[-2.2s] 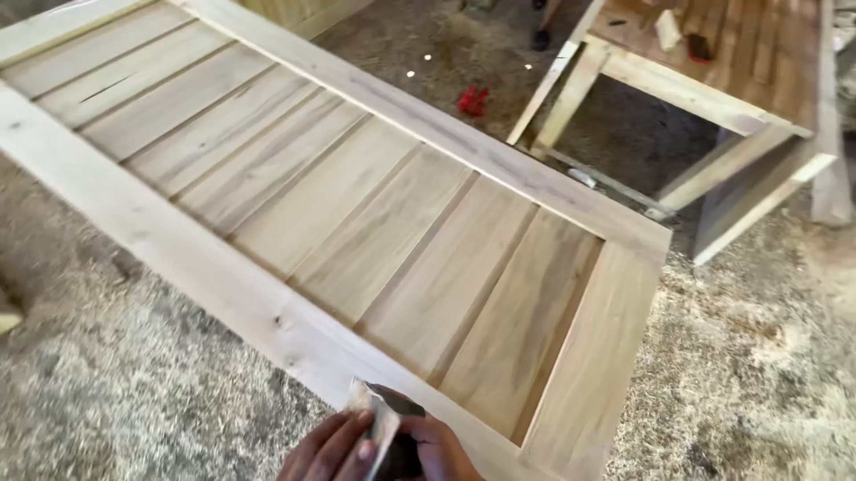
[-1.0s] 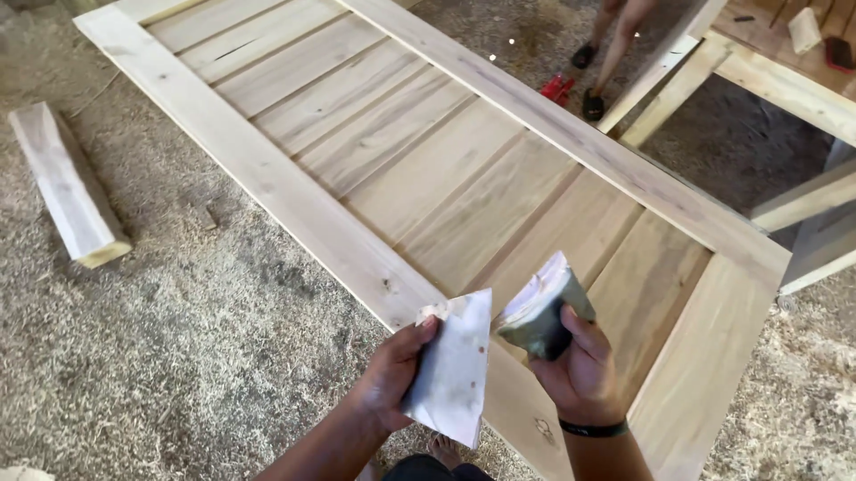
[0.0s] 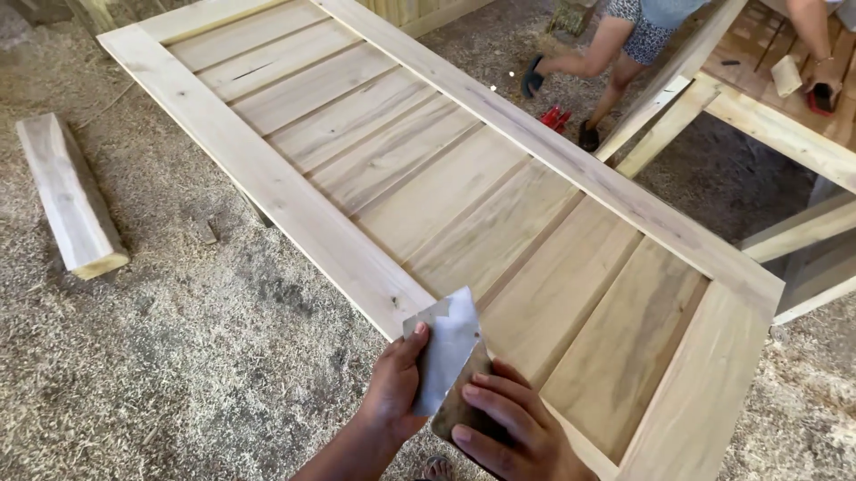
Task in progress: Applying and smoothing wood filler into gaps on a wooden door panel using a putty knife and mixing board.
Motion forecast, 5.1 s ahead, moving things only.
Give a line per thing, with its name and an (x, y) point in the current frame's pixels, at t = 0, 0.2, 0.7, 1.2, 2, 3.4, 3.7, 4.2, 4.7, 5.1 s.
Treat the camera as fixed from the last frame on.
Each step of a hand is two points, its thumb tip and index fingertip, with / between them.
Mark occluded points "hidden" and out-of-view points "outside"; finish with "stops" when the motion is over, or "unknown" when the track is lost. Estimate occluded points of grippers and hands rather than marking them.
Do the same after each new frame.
large metal mixing plate with filler: (443, 350) (438, 372) (439, 381) (378, 316) (466, 417) (286, 368) (321, 327) (323, 258) (290, 220) (282, 205)
small metal putty scraper: (468, 398) (488, 395) (518, 340) (501, 404) (535, 416) (495, 427) (415, 349) (369, 300) (400, 315) (396, 307)
left hand: (417, 322)/(449, 326) (414, 332)/(450, 337) (414, 335)/(446, 347) (351, 332)/(350, 309) (451, 440)/(462, 413) (261, 352)/(289, 347) (302, 313)/(317, 318) (311, 245)/(323, 251) (276, 203)/(290, 207) (270, 186)/(285, 189)
right hand: (465, 447)/(461, 430) (486, 427)/(477, 410) (534, 345)/(513, 315) (532, 401)/(513, 371) (557, 407)/(540, 362) (492, 425)/(495, 399) (418, 373)/(409, 349) (363, 327)/(352, 300) (380, 330)/(386, 306) (393, 315)/(391, 302)

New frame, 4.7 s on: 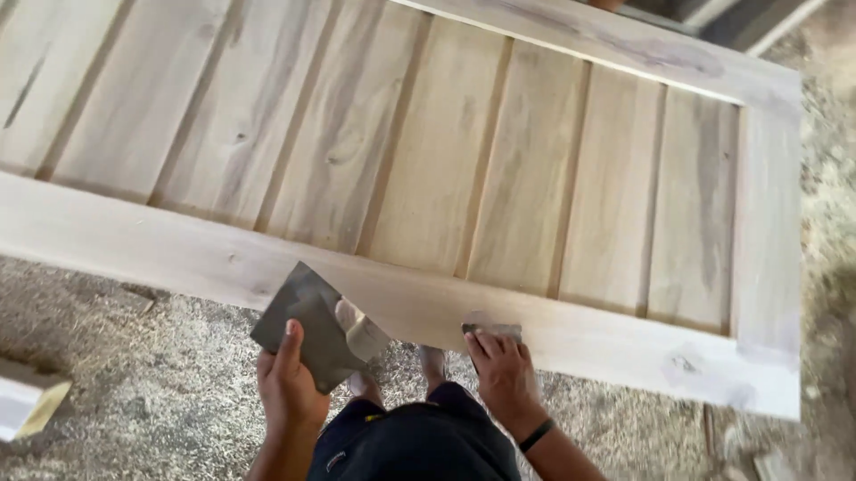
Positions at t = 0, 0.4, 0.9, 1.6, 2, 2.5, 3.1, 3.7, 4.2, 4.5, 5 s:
large metal mixing plate with filler: (318, 329) (293, 318) (273, 304) (213, 320) (168, 330) (119, 334) (82, 268) outside outside outside outside
small metal putty scraper: (491, 335) (473, 323) (535, 352) (516, 368) (523, 374) (519, 349) (259, 205) outside outside (2, 90) outside
left hand: (290, 324)/(301, 308) (264, 310)/(275, 290) (241, 294)/(253, 278) (178, 313)/(197, 299) (128, 324)/(151, 306) (66, 336)/(99, 320) (28, 274)/(63, 261) outside outside outside outside
right hand: (483, 363)/(470, 334) (478, 335)/(462, 318) (536, 367)/(521, 340) (515, 385)/(496, 360) (527, 395)/(502, 362) (522, 378)/(509, 353) (284, 213)/(252, 193) outside outside (19, 110)/outside outside

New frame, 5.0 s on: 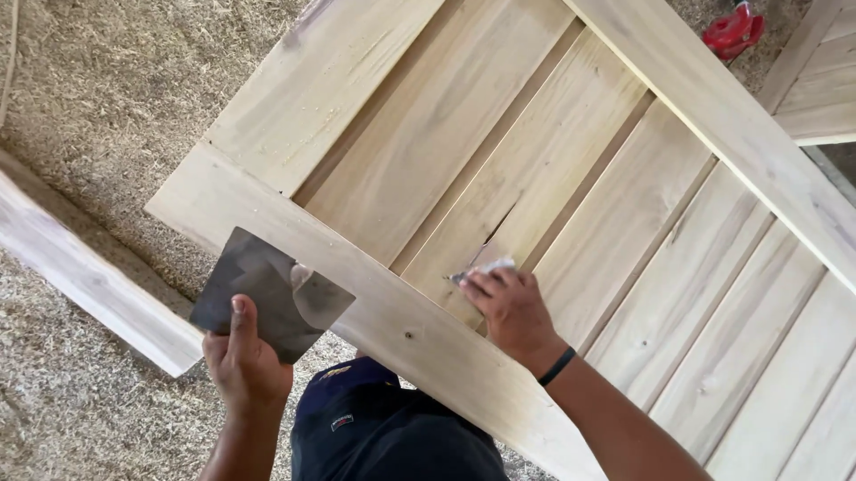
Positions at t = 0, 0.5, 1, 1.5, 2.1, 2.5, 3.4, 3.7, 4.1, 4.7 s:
large metal mixing plate with filler: (273, 294) (266, 300) (306, 295) (310, 297) (321, 296) (324, 286) outside outside (440, 349) (221, 148)
small metal putty scraper: (484, 271) (505, 238) (482, 249) (519, 210) (510, 210) (464, 260) (548, 430) outside (502, 465) (257, 213)
left hand: (238, 298)/(254, 280) (230, 303)/(253, 287) (273, 300)/(294, 289) (281, 296)/(304, 287) (294, 295)/(314, 283) (296, 285)/(316, 273) outside outside (443, 334)/(449, 334) (206, 100)/(224, 124)
right hand: (490, 303)/(466, 280) (517, 264)/(486, 249) (498, 258)/(477, 238) (534, 233)/(504, 227) (539, 217)/(523, 195) (476, 275)/(461, 252) (550, 430)/(531, 387) outside/(578, 434) outside/(515, 470) (244, 253)/(228, 201)

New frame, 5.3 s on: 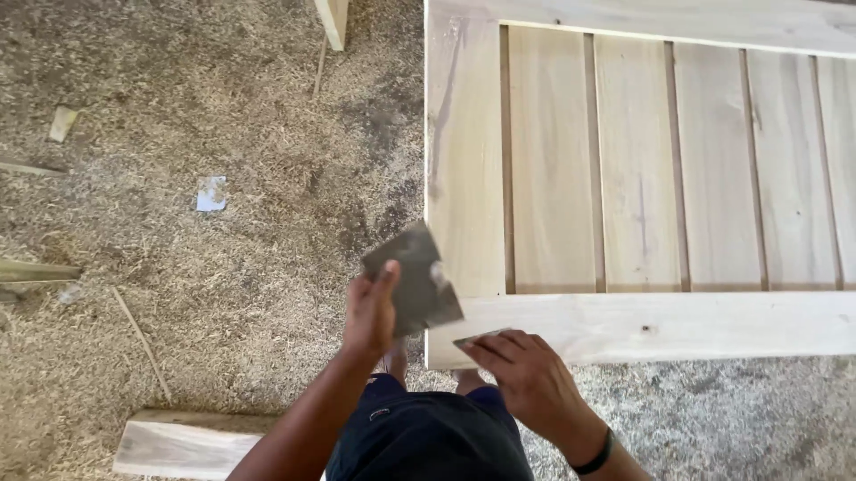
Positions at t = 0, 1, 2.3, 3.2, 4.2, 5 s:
large metal mixing plate with filler: (413, 281) (335, 306) (308, 314) (394, 299) (417, 303) (423, 301)
small metal putty scraper: (484, 342) (476, 314) (452, 291) (652, 340) (573, 368) (551, 370)
left hand: (398, 266)/(411, 270) (310, 294)/(323, 281) (282, 301)/(289, 295) (379, 277)/(384, 261) (399, 285)/(403, 271) (404, 283)/(413, 273)
right hand: (492, 363)/(469, 338) (485, 324)/(477, 301) (454, 307)/(459, 276) (642, 350)/(634, 326) (553, 388)/(557, 354) (538, 389)/(536, 360)

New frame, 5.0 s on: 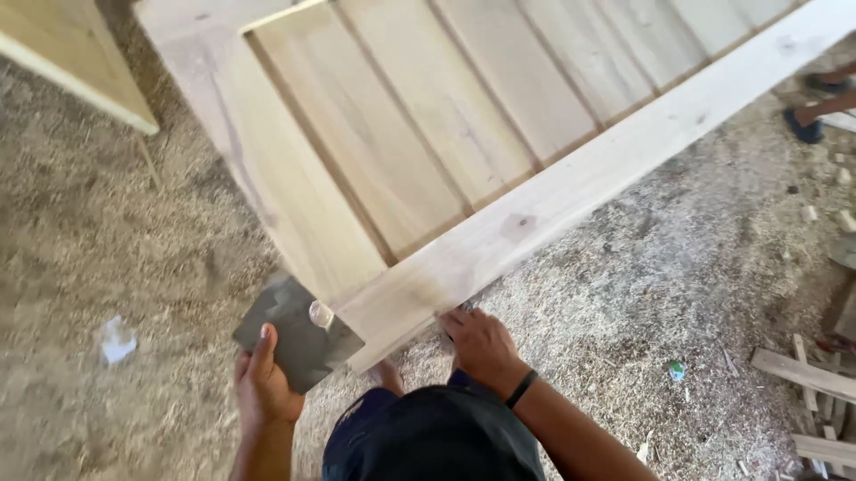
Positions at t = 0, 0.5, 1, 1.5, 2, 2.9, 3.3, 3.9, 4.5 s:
large metal mixing plate with filler: (298, 333) (631, 343) (777, 279) (657, 154) (644, 81) (549, 275) (540, 287) (540, 260) (532, 276)
small metal putty scraper: (457, 315) (601, 328) (746, 306) (739, 147) (747, 37) outside outside outside (579, 41)
left hand: (264, 330)/(276, 314) (605, 362)/(619, 346) (751, 301)/(781, 273) (645, 134)/(659, 145) (627, 68)/(631, 78) (538, 291)/(525, 290) (527, 302)/(520, 304) (540, 279)/(528, 272) (527, 293)/(513, 289)
right hand: (456, 338)/(442, 315) (582, 352)/(555, 332) (778, 318)/(749, 292) (740, 178)/(743, 156) (764, 66)/(745, 47) outside outside outside (589, 38)/(573, 46)

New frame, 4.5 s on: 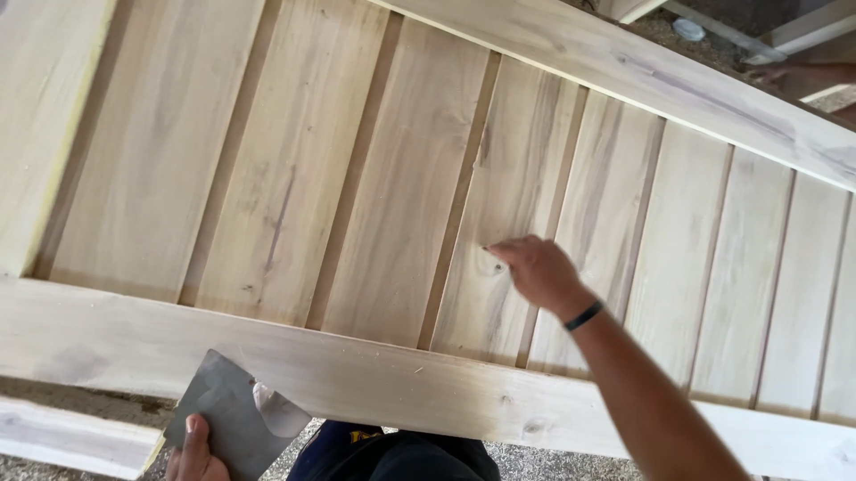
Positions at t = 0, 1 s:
small metal putty scraper: (496, 254) (534, 361)
right hand: (506, 261)/(487, 252) (538, 372)/(528, 346)

